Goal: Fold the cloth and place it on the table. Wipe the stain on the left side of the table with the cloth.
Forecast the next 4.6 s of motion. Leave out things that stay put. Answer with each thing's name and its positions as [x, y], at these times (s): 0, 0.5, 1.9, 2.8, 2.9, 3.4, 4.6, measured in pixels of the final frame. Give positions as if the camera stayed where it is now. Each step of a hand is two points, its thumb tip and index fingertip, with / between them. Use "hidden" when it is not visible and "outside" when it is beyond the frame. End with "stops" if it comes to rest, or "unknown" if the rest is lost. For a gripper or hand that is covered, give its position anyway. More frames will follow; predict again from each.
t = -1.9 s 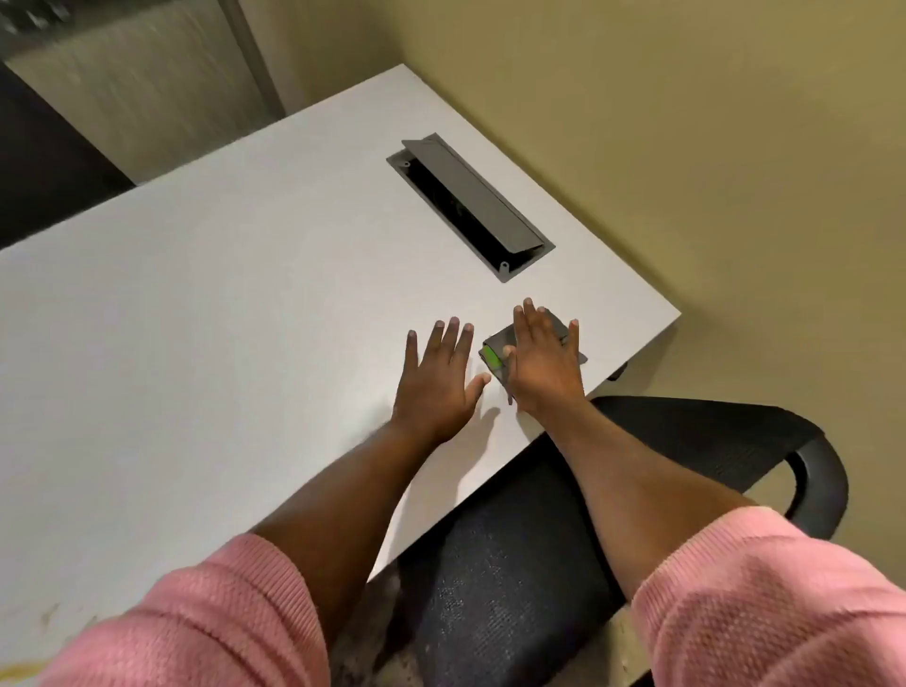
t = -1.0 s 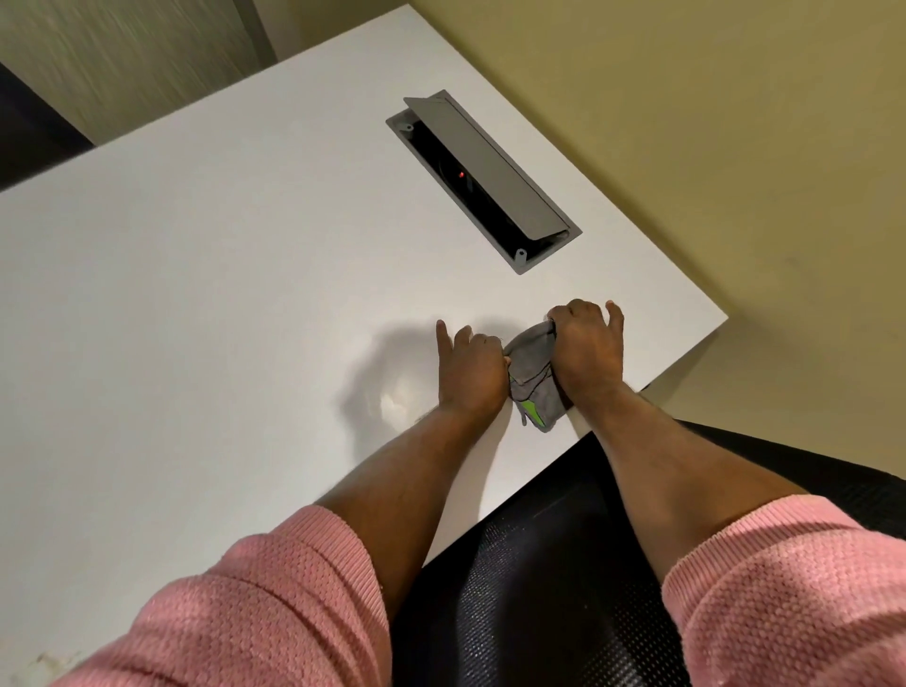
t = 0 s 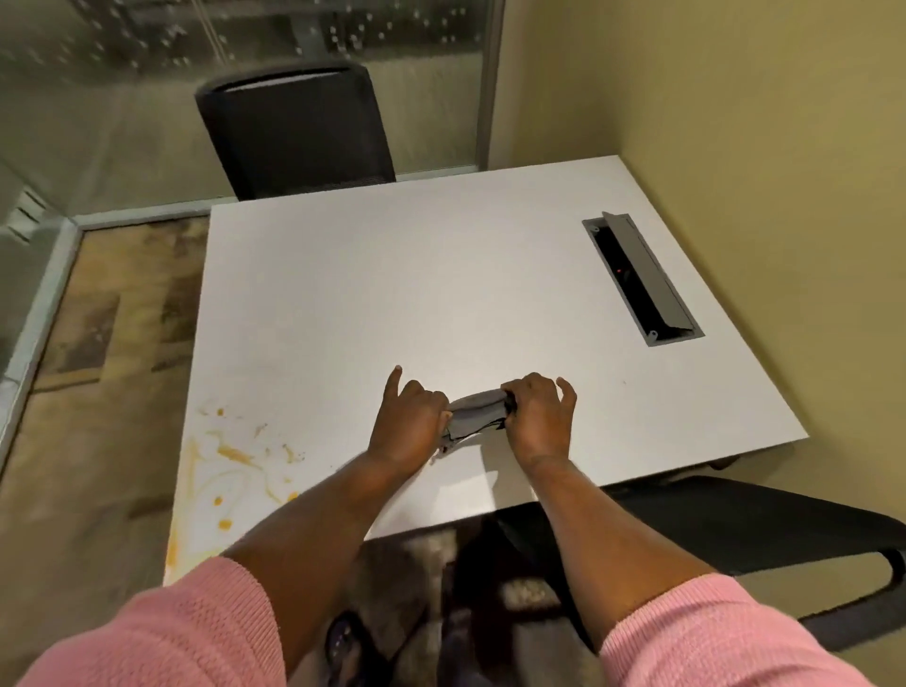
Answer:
gray cloth with green trim: [476, 416] [346, 514] [337, 487] [326, 505] [327, 518] [291, 502] [273, 448]
left hand: [436, 409]/[433, 419] [309, 516]/[311, 515] [366, 489]/[350, 452] [352, 499]/[327, 467] [352, 511]/[324, 480] [317, 492]/[289, 464] [296, 436]/[267, 415]
right hand: [519, 419]/[502, 399] [395, 511]/[380, 484] [378, 441]/[368, 413] [360, 456]/[361, 425] [358, 457]/[362, 424] [338, 459]/[342, 426] [319, 406]/[316, 378]

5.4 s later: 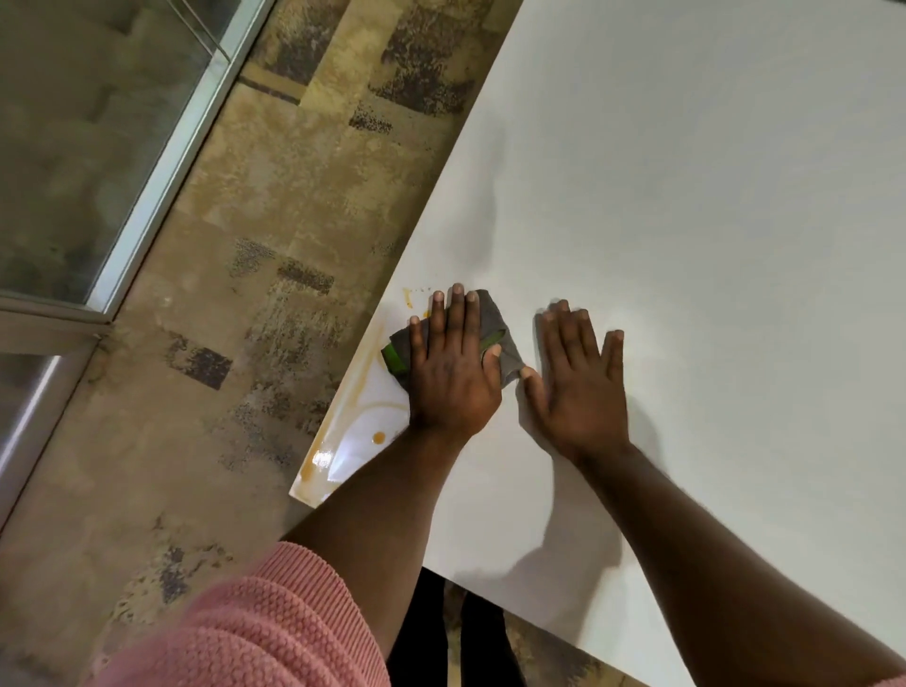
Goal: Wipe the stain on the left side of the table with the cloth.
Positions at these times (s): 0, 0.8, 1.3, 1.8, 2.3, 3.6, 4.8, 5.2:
gray cloth with green trim: [456, 343] [423, 287] [415, 291] [399, 309] [369, 346] [339, 441] [379, 499] [378, 532]
left hand: [486, 342]/[462, 294] [446, 283]/[417, 242] [434, 292]/[406, 251] [401, 317]/[370, 302] [374, 355]/[345, 351] [363, 430]/[335, 391] [427, 515]/[419, 456] [344, 538]/[318, 477]
right hand: [535, 360]/[554, 307] [531, 332]/[543, 284] [529, 336]/[542, 288] [475, 346]/[491, 296] [467, 354]/[479, 302] [427, 387]/[428, 334] [430, 515]/[418, 460] [388, 546]/[380, 484]

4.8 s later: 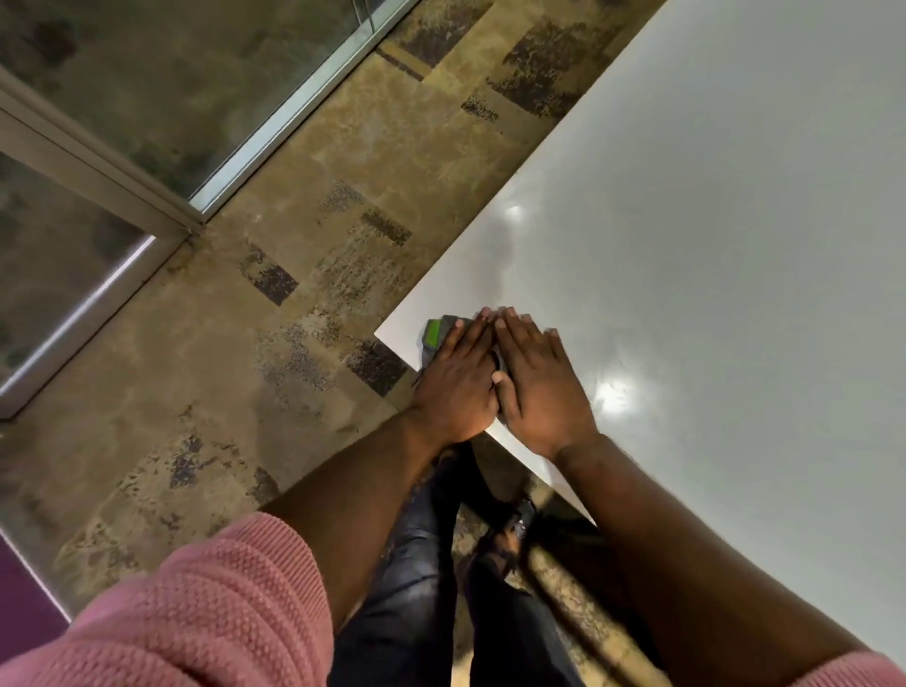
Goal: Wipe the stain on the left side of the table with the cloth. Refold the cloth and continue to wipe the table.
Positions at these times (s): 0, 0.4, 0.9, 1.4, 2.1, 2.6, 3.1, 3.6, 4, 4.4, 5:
gray cloth with green trim: [460, 350] [460, 367] [476, 311] [481, 254] [472, 275] [460, 323] [462, 323] [571, 187] [499, 321] [497, 330] [509, 284]
left hand: [499, 376]/[502, 328] [429, 361]/[420, 304] [428, 308]/[418, 262] [415, 309]/[421, 269] [422, 273]/[429, 228] [438, 321]/[462, 290] [473, 300]/[477, 283] [550, 172]/[553, 178] [456, 370]/[477, 351] [451, 324]/[473, 293] [462, 288]/[467, 249]
right hand: [506, 370]/[507, 320] [468, 377]/[471, 327] [466, 303]/[484, 266] [449, 259]/[471, 222] [438, 281]/[462, 247] [457, 348]/[490, 308] [522, 298]/[521, 299] [636, 195]/[615, 203] [503, 382]/[498, 381] [480, 334]/[505, 305] [482, 273]/[516, 238]

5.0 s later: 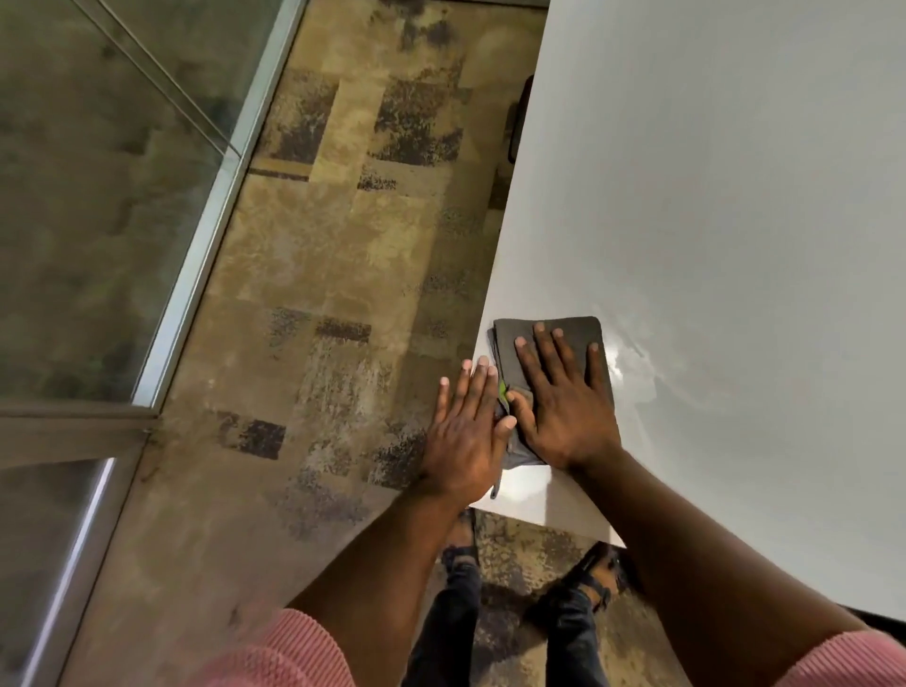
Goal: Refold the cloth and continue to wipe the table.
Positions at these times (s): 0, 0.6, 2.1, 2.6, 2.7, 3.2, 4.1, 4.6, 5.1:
gray cloth with green trim: [548, 385] [523, 290] [639, 481] [618, 434] [598, 415] [551, 364] [509, 326] [494, 428] [487, 468]
left hand: [508, 413]/[487, 368] [512, 418]/[476, 365] [689, 478]/[657, 412] [655, 415]/[622, 360] [625, 389]/[589, 340] [581, 351]/[557, 310] [512, 301]/[476, 286] [495, 404]/[456, 393] [482, 441]/[448, 437]
right hand: [516, 387]/[528, 336] [487, 295]/[498, 250] [723, 458]/[723, 409] [702, 424]/[700, 376] [676, 410]/[673, 360] [621, 341]/[614, 299] [616, 343]/[611, 297] [558, 411]/[536, 367] [542, 428]/[520, 383]

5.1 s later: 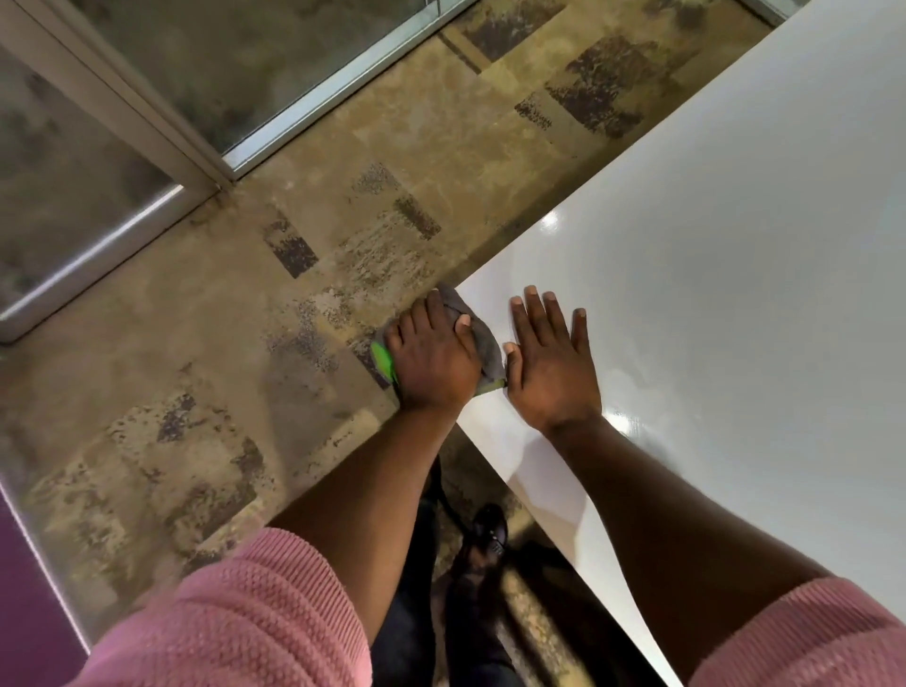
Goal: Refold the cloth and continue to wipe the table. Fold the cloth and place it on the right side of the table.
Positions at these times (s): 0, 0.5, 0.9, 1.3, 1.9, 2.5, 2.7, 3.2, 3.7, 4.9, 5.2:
gray cloth with green trim: [443, 344] [448, 370] [520, 468] [517, 464] [443, 335] [480, 384] [463, 379] [467, 394] [488, 419] outside outside
left hand: [455, 316]/[432, 300] [455, 367]/[411, 359] [529, 457]/[472, 445] [516, 439]/[453, 426] [462, 310]/[441, 276] [523, 440]/[524, 377] [468, 464]/[477, 400] [450, 342]/[452, 331] [486, 344]/[481, 343] unknown
right hand: [511, 341]/[522, 298] [511, 341]/[523, 297] [510, 343]/[523, 298] [516, 343]/[524, 298] [520, 336]/[532, 292] [527, 353]/[536, 314] [502, 377]/[516, 342] [508, 367]/[519, 351] [573, 444]/[573, 430] unknown

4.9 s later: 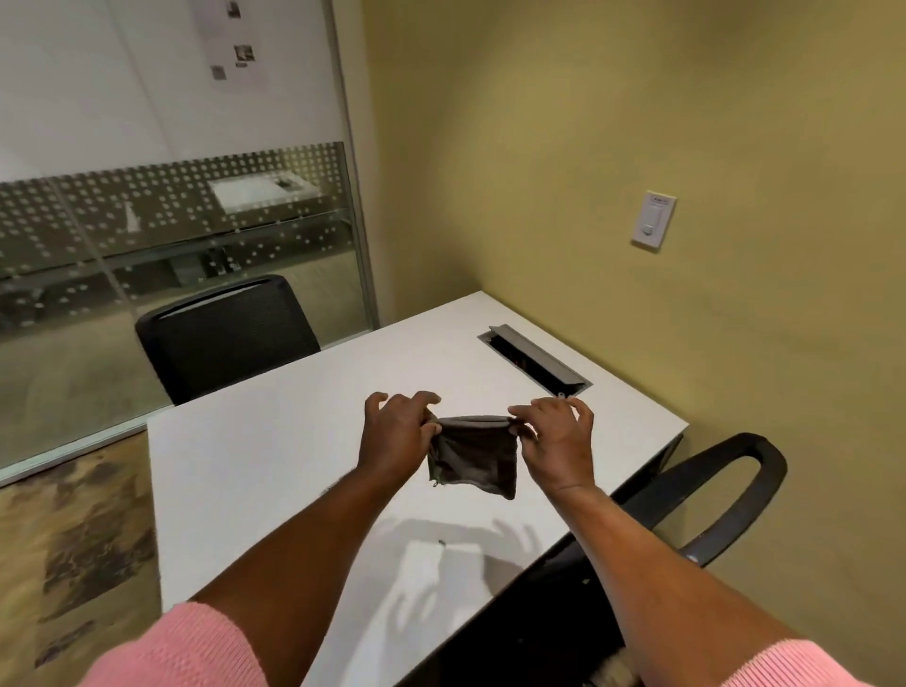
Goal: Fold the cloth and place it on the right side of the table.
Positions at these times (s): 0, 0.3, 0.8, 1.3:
gray cloth with green trim: [474, 453] [553, 431] [593, 426] [608, 424]
left hand: [440, 419]/[443, 400] [517, 404]/[519, 392] [562, 399]/[566, 390] [592, 396]/[592, 388]
right hand: [527, 431]/[518, 416] [587, 422]/[583, 409] [625, 417]/[619, 417] [640, 418]/[637, 419]

